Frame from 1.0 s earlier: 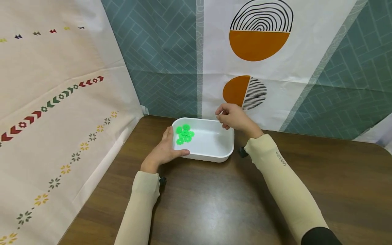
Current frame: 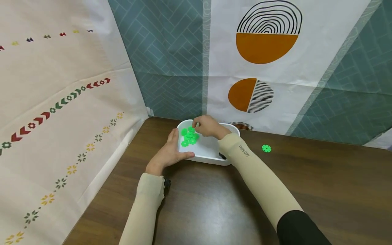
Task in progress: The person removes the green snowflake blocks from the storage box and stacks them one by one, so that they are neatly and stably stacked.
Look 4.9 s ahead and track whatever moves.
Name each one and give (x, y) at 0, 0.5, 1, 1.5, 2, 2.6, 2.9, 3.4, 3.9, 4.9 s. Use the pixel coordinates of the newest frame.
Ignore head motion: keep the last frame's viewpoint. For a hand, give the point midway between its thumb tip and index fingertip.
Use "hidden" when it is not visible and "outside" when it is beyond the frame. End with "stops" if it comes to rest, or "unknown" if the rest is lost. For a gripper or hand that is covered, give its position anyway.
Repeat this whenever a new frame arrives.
green snowflake block: hidden (192, 136) (193, 132) (201, 118) (220, 116) (234, 124) (242, 128) (258, 134) (271, 133) (271, 137)
right hand: (193, 128) (189, 136) (189, 130) (200, 120) (218, 118) (232, 126) (240, 131) (255, 136) (268, 135) (270, 137)

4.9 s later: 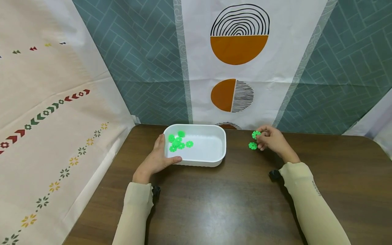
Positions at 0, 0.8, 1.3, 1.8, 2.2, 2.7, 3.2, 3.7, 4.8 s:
green snowflake block: (256, 135) (254, 143) stops
right hand: (255, 135) (254, 142) (253, 143) (252, 143) (252, 143) (253, 143) (254, 144) (254, 143) (235, 125)

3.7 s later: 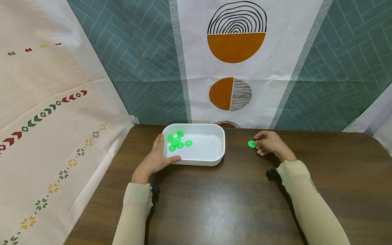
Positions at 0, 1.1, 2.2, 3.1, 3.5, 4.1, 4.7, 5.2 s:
green snowflake block: (189, 143) (189, 143) (189, 143) (189, 143) (189, 143) (187, 133) (204, 116) (223, 119)
right hand: (253, 141) (233, 124) (193, 119) (187, 141) (188, 145) (186, 136) (201, 118) (221, 119)

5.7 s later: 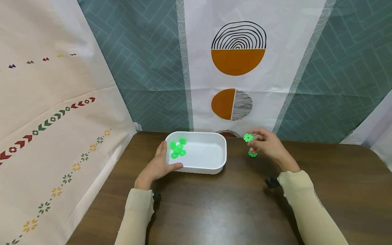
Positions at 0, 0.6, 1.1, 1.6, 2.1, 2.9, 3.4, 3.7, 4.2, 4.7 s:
green snowflake block: (248, 137) (257, 143) (255, 150) (254, 152) stops
right hand: (247, 138) (256, 144) (256, 149) (256, 151) stops

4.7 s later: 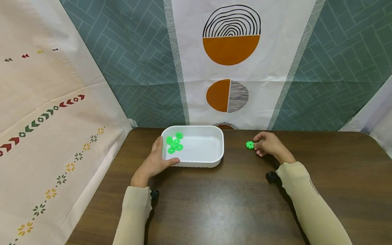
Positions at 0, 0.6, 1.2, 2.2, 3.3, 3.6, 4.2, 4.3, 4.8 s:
right hand: (253, 143) (252, 143) (253, 137) (227, 117) (190, 123) (186, 126) (176, 141) (174, 142) (173, 146)

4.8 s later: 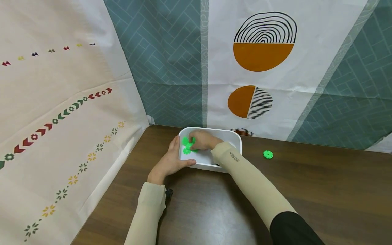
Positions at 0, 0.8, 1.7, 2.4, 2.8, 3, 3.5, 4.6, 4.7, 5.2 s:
green snowflake block: (190, 146) (194, 136) (215, 128) (237, 137) (263, 139) (270, 140) (274, 148) (268, 153) stops
right hand: (189, 147) (195, 136) (214, 130) (235, 138) (261, 139) (268, 139) (273, 147) (269, 151) stops

